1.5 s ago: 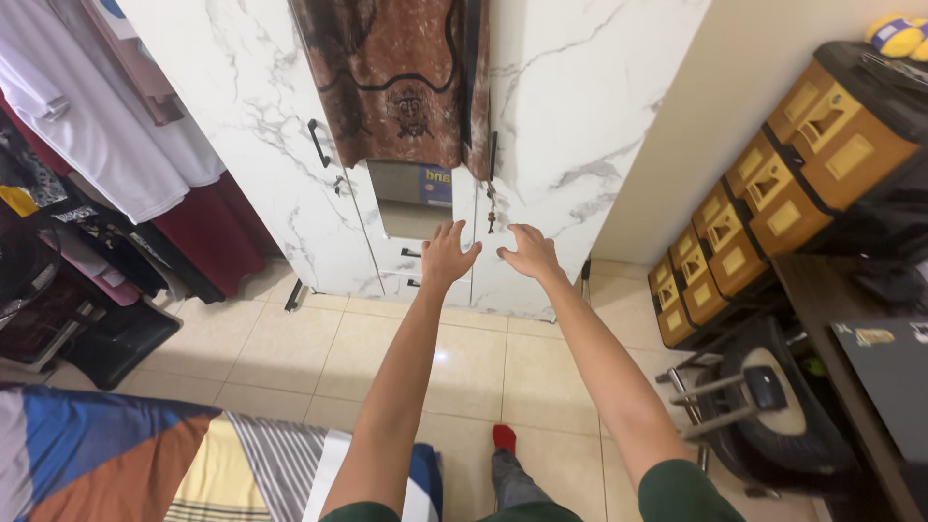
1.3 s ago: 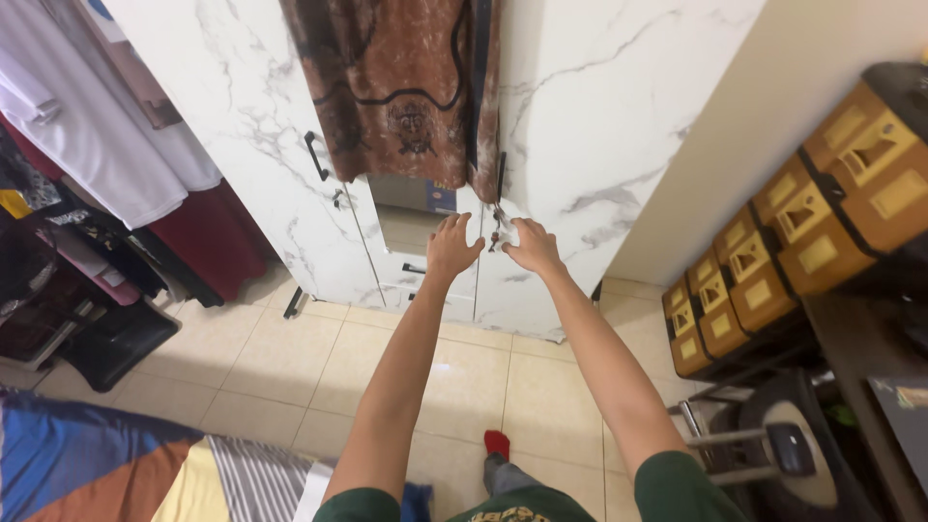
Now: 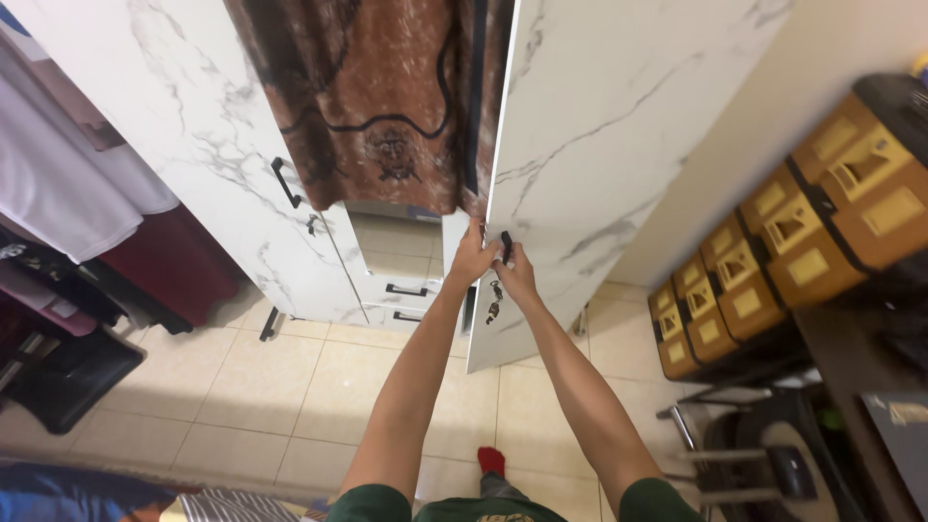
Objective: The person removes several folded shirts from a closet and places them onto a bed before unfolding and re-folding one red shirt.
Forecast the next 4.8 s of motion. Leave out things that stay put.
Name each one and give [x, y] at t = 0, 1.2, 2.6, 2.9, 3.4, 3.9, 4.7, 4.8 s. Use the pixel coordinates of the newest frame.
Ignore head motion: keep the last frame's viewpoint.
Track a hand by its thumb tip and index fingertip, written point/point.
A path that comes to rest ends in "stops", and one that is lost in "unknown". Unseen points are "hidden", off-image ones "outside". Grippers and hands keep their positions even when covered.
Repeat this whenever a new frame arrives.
white marble-patterned closet door: [602, 167] [766, 243] [809, 163] stops
stack of clothes with black and yellow garments on top: hidden [609, 62] [609, 62] [609, 67] [615, 65] [584, 99] [583, 124] [585, 120]
left hand: [494, 242]/[484, 220] [586, 360]/[591, 343] [550, 103]/[543, 111] [565, 65]/[552, 92] [578, 62]/[575, 64] [530, 147]/[521, 145] [547, 122]/[532, 139] [552, 119]/[538, 133]
right hand: [492, 262]/[503, 252] [707, 366]/[738, 360] [630, 117]/[627, 127] [628, 83]/[621, 99] [624, 82]/[626, 91] [652, 139]/[634, 140] [623, 142]/[636, 155] [618, 145]/[634, 155]

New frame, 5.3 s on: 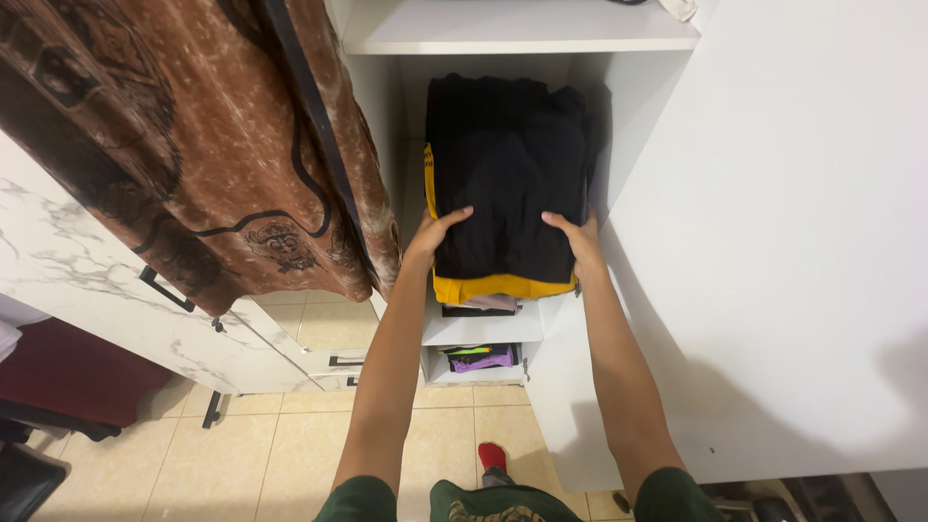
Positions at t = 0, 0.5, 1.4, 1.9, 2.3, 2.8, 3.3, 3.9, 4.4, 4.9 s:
stack of clothes with black and yellow garments on top: [509, 188] [514, 215] [466, 356] outside outside hidden hidden hidden hidden hidden
left hand: [469, 211]/[442, 203] [477, 229]/[460, 202] [417, 344]/[405, 306] outside outside outside outside outside outside outside
right hand: [542, 219]/[583, 209] [549, 239]/[569, 217] [512, 352]/[514, 300] [429, 516]/[405, 458] outside outside outside outside outside outside

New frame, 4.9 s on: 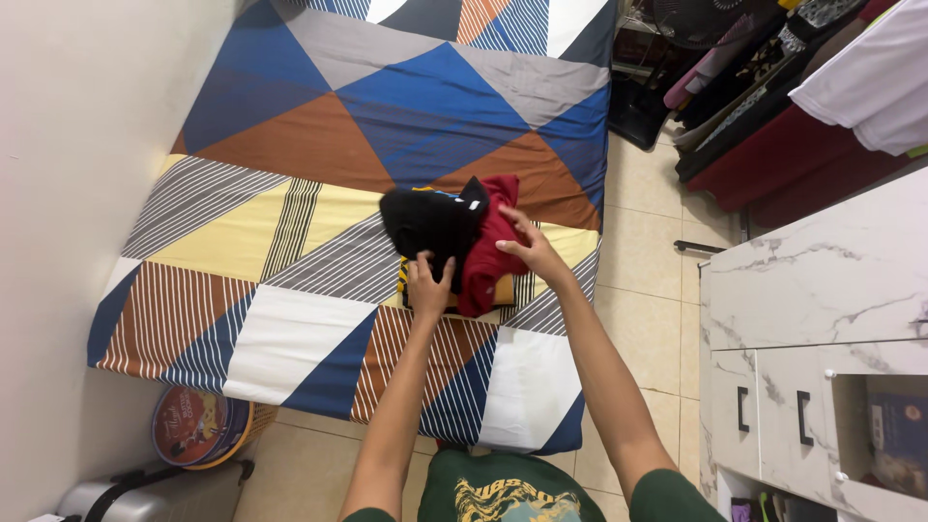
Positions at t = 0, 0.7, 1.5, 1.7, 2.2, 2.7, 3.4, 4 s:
stack of clothes with black and yellow garments on top: [457, 283] [457, 236] [472, 255] [464, 259] [465, 258] [465, 263] [465, 263] hidden
red garment: [493, 244] [477, 255] [495, 230] [500, 211] [510, 191] [510, 191] [510, 191] hidden
left hand: [454, 263]/[425, 249] [449, 290]/[415, 288] [451, 244]/[435, 237] [471, 282]/[448, 250] [478, 291]/[465, 287] [501, 278]/[491, 248] [742, 376]/[770, 341] outside
right hand: [504, 246]/[504, 212] [497, 284]/[498, 281] [538, 233]/[530, 244] [500, 264]/[511, 239] [508, 279]/[514, 264] [529, 281]/[536, 263] [797, 408]/[819, 396] outside

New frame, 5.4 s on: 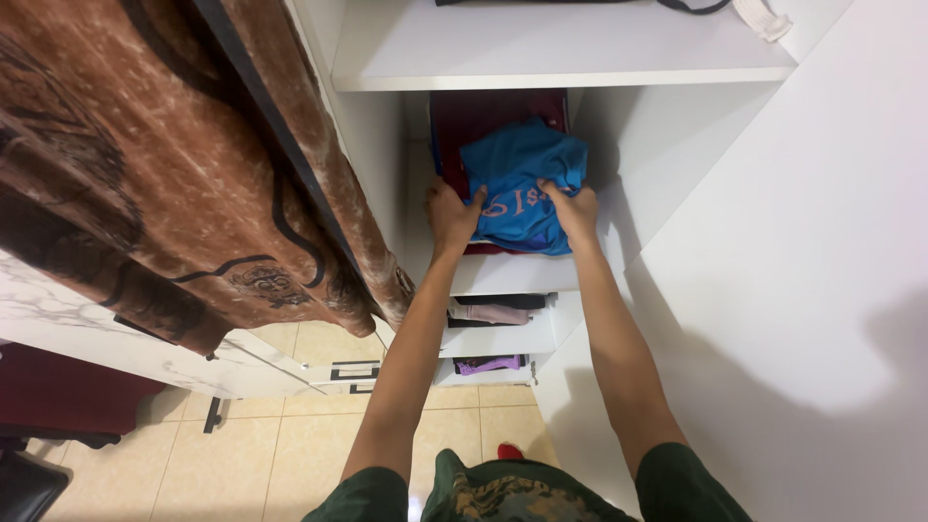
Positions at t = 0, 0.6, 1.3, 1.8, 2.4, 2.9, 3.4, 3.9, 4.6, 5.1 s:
bundle of shirts topped by a blue printed shirt: [519, 186] [522, 193] [510, 201] [534, 206] [533, 275] [527, 365] [448, 515] outside outside outside
yellow jersey with lettering: hidden hidden hidden [409, 207] [420, 257] [355, 424] outside outside hidden hidden
left hand: [484, 190]/[442, 181] [479, 202]/[465, 179] [473, 231]/[438, 199] [467, 243]/[472, 200] [485, 318]/[464, 248] [477, 432]/[452, 347] outside/[363, 498] outside outside outside
right hand: [541, 182]/[549, 187] [552, 197]/[554, 196] [538, 203]/[538, 200] [577, 230]/[591, 196] [571, 298]/[574, 261] [574, 388]/[574, 329] [492, 488]/[476, 421] outside outside outside

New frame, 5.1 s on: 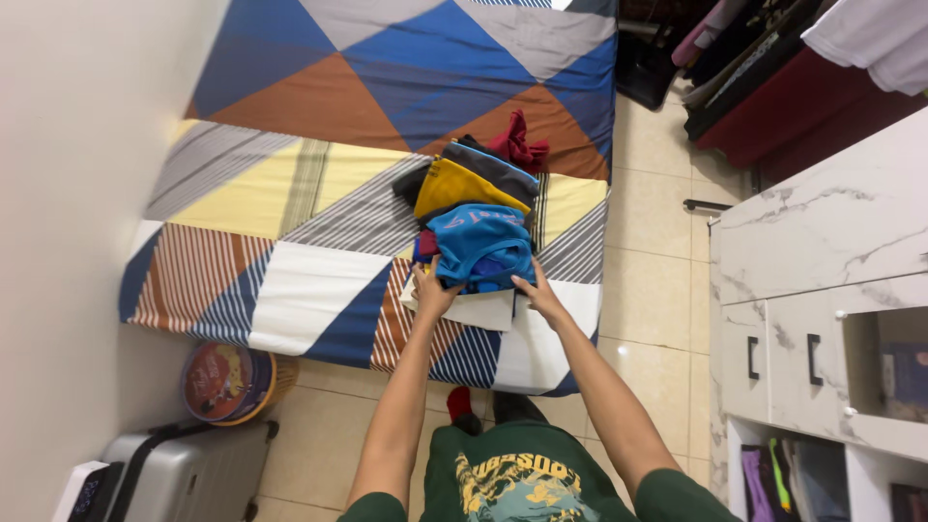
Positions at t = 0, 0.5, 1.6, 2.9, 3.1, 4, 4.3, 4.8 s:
bundle of shirts topped by a blue printed shirt: [478, 246] [465, 200] [421, 192] [384, 173] stops
yellow jersey with lettering: hidden [405, 269] [459, 257] [463, 170] [470, 211] [492, 190] [495, 202] [495, 197]
cream shirt with black and blue panel: [471, 307] [433, 280] hidden [468, 113] [459, 191] [437, 152] [430, 160] [433, 191]
left hand: [464, 286]/[438, 256] [473, 213]/[470, 199] [443, 209]/[447, 195] [467, 163]/[445, 159] [477, 223]/[475, 199] [446, 156]/[440, 161] [453, 154]/[449, 154] [469, 218]/[454, 192]
right hand: [515, 272]/[529, 254] [499, 207]/[493, 186] [512, 203]/[509, 212] [485, 178]/[488, 174] [503, 200]/[492, 207] [527, 149]/[515, 149] [513, 155]/[502, 156] [489, 217]/[489, 208]

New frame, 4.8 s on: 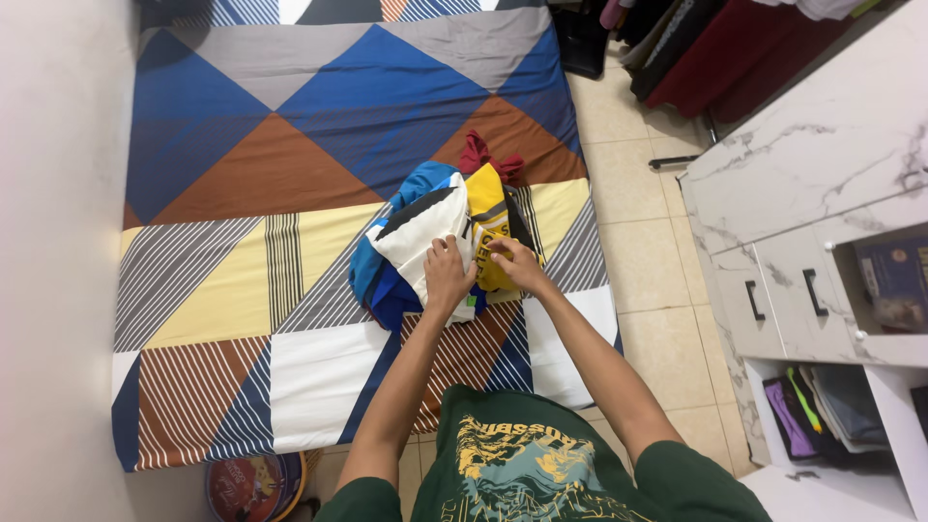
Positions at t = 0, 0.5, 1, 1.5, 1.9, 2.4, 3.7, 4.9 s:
stack of folded shirts topped by a white graphic T-shirt: hidden hidden outside outside outside outside outside [781, 370]
left hand: [474, 264]/[452, 241] [578, 294]/[575, 265] [846, 363]/[882, 335] outside outside outside outside [738, 354]/[724, 332]
right hand: [493, 254]/[489, 245] [589, 275]/[585, 265] [873, 391]/[887, 379] outside outside outside outside [848, 435]/[813, 410]

